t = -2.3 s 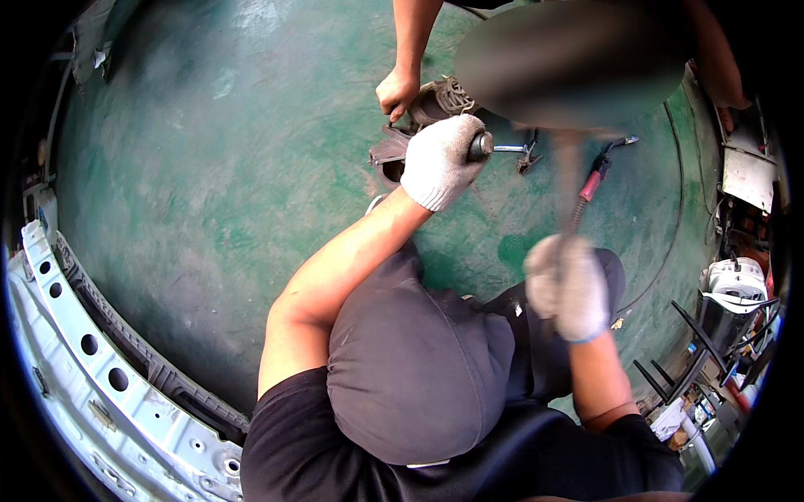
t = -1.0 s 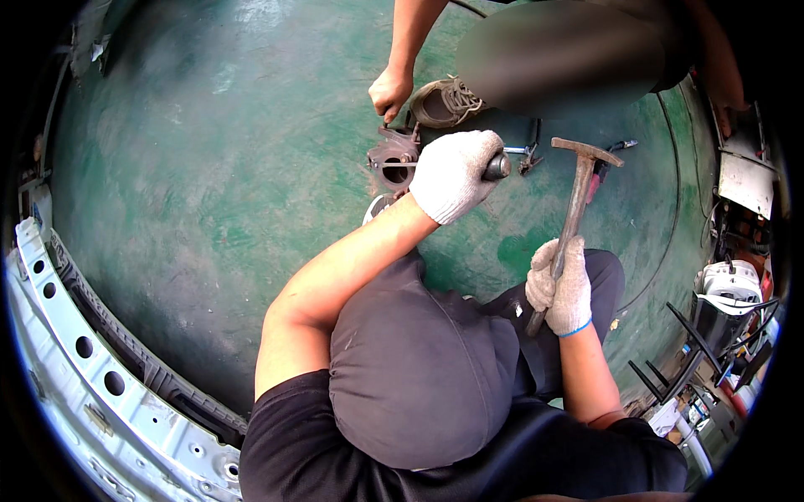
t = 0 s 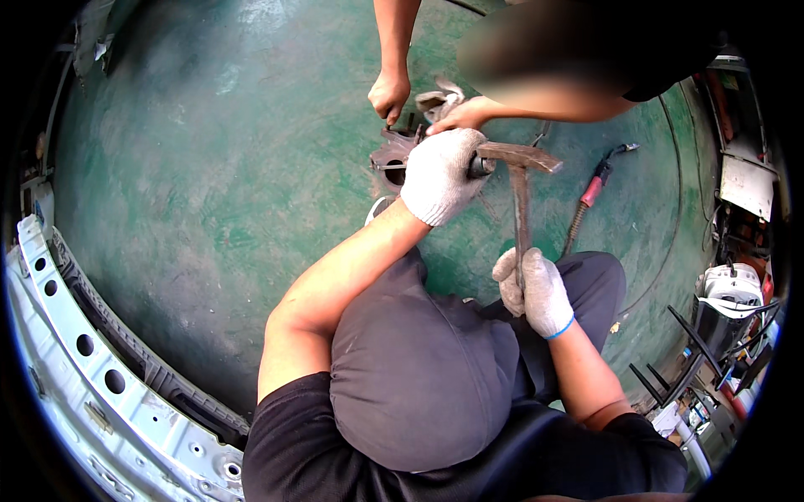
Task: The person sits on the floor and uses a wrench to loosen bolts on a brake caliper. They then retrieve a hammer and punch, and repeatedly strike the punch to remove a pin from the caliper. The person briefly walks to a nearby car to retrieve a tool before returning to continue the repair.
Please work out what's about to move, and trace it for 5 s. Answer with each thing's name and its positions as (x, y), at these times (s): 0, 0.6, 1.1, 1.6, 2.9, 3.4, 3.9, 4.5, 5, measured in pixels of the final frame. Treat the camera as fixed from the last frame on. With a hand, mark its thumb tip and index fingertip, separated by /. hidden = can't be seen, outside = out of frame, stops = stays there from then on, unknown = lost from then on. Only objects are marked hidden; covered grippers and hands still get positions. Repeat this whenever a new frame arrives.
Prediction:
metal chipping hammer: (521, 213) (531, 206) (526, 208) (522, 209) (548, 205) (514, 213) (517, 213) (530, 204) (590, 207)
green-handled screwdriver: (450, 166) (449, 159) (447, 158) (442, 163) (437, 162) (434, 166) (432, 166) (435, 166) (436, 159)
left hand: (484, 166)/(481, 149) (485, 158)/(478, 143) (482, 156)/(475, 142) (481, 156)/(474, 141) (476, 151)/(465, 145) (472, 162)/(465, 150) (470, 160)/(463, 146) (474, 157)/(465, 148) (473, 152)/(466, 143)

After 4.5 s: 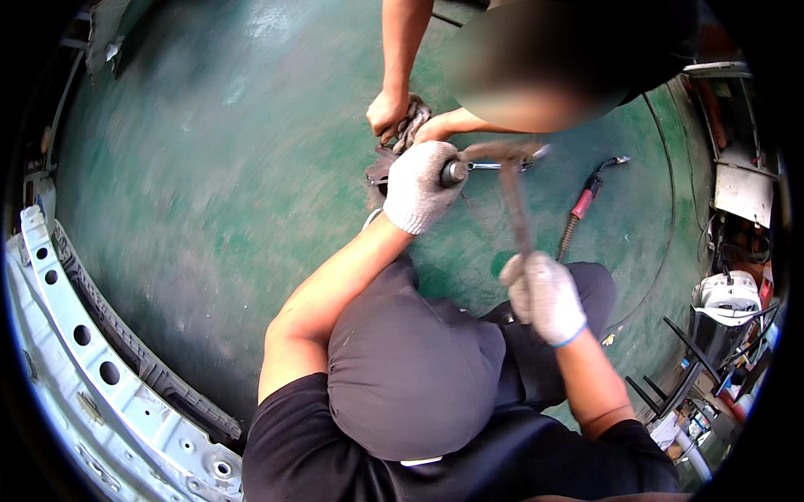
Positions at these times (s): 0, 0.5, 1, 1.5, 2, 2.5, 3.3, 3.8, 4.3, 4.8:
metal chipping hammer: (516, 211) (571, 213) (524, 215) (506, 218) (523, 227) (564, 221) (575, 207) (617, 220) (624, 222) (560, 213)
left hand: (463, 168)/(455, 159) (463, 163)/(456, 155) (472, 164)/(463, 158) (467, 166)/(461, 156) (455, 160)/(444, 155) (475, 178)/(471, 172) (471, 172)/(464, 164) (469, 176)/(465, 169) (472, 178)/(469, 169) (446, 185)/(441, 179)
right hand: (546, 256)/(519, 276) (564, 248)/(524, 270) (534, 258)/(498, 280) (527, 258)/(502, 281) (522, 263)/(498, 292) (576, 249)/(529, 273) (597, 255)/(549, 276) (610, 249)/(559, 269) (626, 262)/(581, 281) (568, 250)/(525, 279)

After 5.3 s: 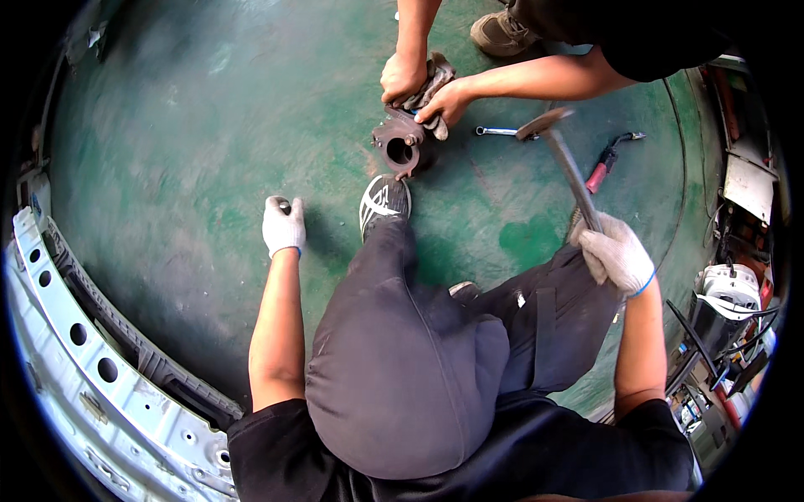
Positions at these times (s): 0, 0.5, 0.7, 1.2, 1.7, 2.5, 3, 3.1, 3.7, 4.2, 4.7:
metal chipping hammer: (573, 178) (528, 186) stops
green-handled screwdriver: (284, 207) hidden hidden hidden hidden (303, 226) (303, 226) (303, 226) (303, 226) (303, 226) hidden
rusty cast-iron housing: (401, 143) (401, 143) (412, 136) (436, 135) (405, 183) (400, 199) (390, 182) (386, 160) (380, 128) (381, 137) (384, 138)
left hand: (299, 198)/(284, 198) (400, 154)/(394, 155) (396, 150)/(395, 151) (417, 202)/(408, 194) (398, 255)/(389, 227) (397, 273)/(377, 240) (396, 231)/(370, 193) (397, 198)/(369, 164) (370, 152)/(369, 103) (358, 148)/(329, 122) (364, 155)/(335, 142)
right hand: (586, 234)/(583, 239) (506, 189)/(513, 172) (413, 157)/(427, 142) (452, 170)/(445, 211) (441, 215)/(446, 233) (456, 242)/(437, 227) (425, 218)/(428, 229) (409, 194)/(411, 208) (415, 178)/(417, 172) (507, 183)/(511, 171) (501, 187)/(507, 174)

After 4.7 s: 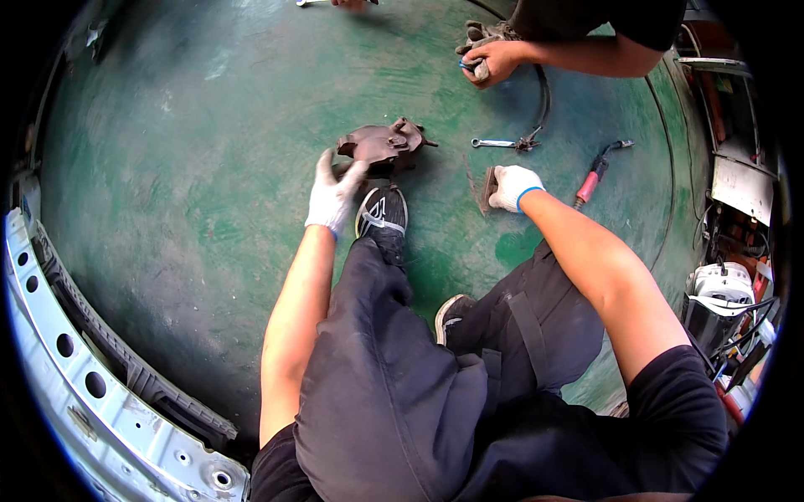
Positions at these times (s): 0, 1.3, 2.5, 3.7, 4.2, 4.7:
metal chipping hammer: (523, 197) (546, 236) (580, 266) (626, 281) (575, 269) (620, 305)
green-handled screwdriver: hidden (434, 265) (428, 213) (413, 224) (423, 224) (422, 224)
left hand: (360, 168)/(329, 155) (437, 276)/(447, 260) (490, 231)/(496, 202) (485, 200)/(483, 179) (488, 177)/(468, 171) (489, 172)/(468, 168)
right hand: (495, 199)/(500, 186) (519, 226)/(520, 214) (575, 247)/(583, 247) (598, 289)/(588, 277) (566, 317)/(540, 294) (575, 305)/(562, 293)

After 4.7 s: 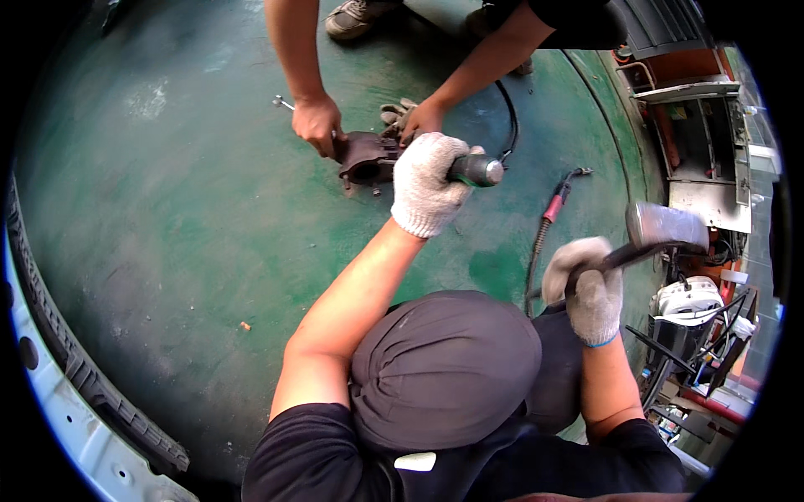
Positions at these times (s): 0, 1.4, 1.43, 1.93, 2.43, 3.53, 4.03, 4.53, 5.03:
metal chipping hammer: (618, 257) (586, 223) (584, 221) (568, 224) (560, 221) (584, 231) (692, 287) (654, 318) (526, 240)
green-handled screwdriver: (443, 168) (460, 187) (460, 186) (465, 177) (459, 178) (455, 186) (458, 178) (461, 177) (452, 187)
left hand: (481, 161)/(463, 156) (489, 195)/(486, 181) (489, 197)/(485, 183) (480, 197)/(498, 163) (480, 189)/(481, 163) (472, 200)/(480, 179) (475, 196)/(479, 177) (475, 193)/(479, 175) (476, 198)/(479, 183)
right hand: (577, 265)/(561, 262) (569, 248)/(553, 265) (568, 249)/(551, 266) (557, 250)/(543, 265) (549, 253)/(536, 263) (563, 261)/(541, 266) (658, 283)/(626, 285) (622, 271)/(607, 294) (538, 266)/(534, 283)

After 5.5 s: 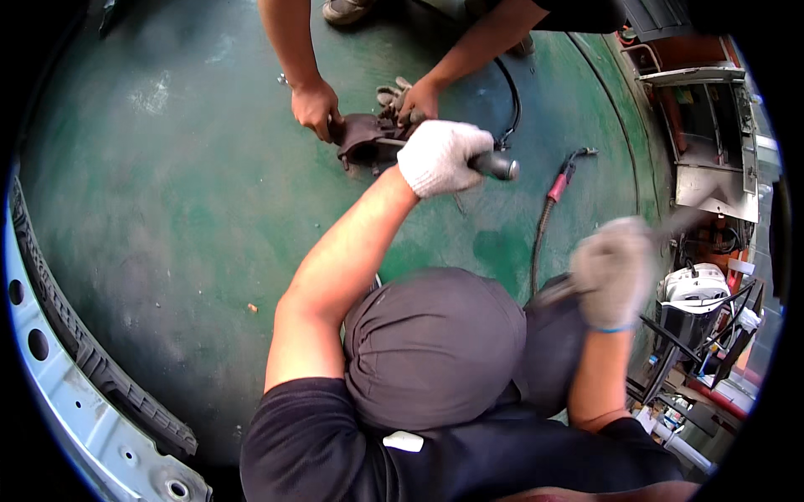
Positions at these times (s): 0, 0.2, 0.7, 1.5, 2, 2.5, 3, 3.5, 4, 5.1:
metal chipping hammer: (641, 245) (551, 225) (633, 237) (698, 286) (522, 210) (632, 251) (619, 252) (604, 248) (606, 246) (603, 192)
green-handled screwdriver: (455, 156) (463, 149) (455, 155) (449, 147) (459, 157) (438, 195) (266, 145) (323, 151) (344, 140) (451, 157)
left hand: (475, 173)/(479, 156) (481, 167)/(484, 150) (476, 172)/(477, 155) (479, 165)/(473, 147) (484, 170)/(486, 154) (460, 207)/(466, 194) (246, 116)/(269, 140) (325, 123)/(324, 131) (370, 112)/(365, 124) (491, 163)/(480, 156)
right hand: (619, 236)/(610, 256) (598, 258)/(584, 277) (615, 240)/(611, 262) (649, 253)/(633, 273) (518, 245)/(516, 265) (590, 253)/(585, 267) (585, 254)/(576, 273) (574, 250)/(567, 269) (568, 255)/(562, 268) (545, 238)/(545, 238)

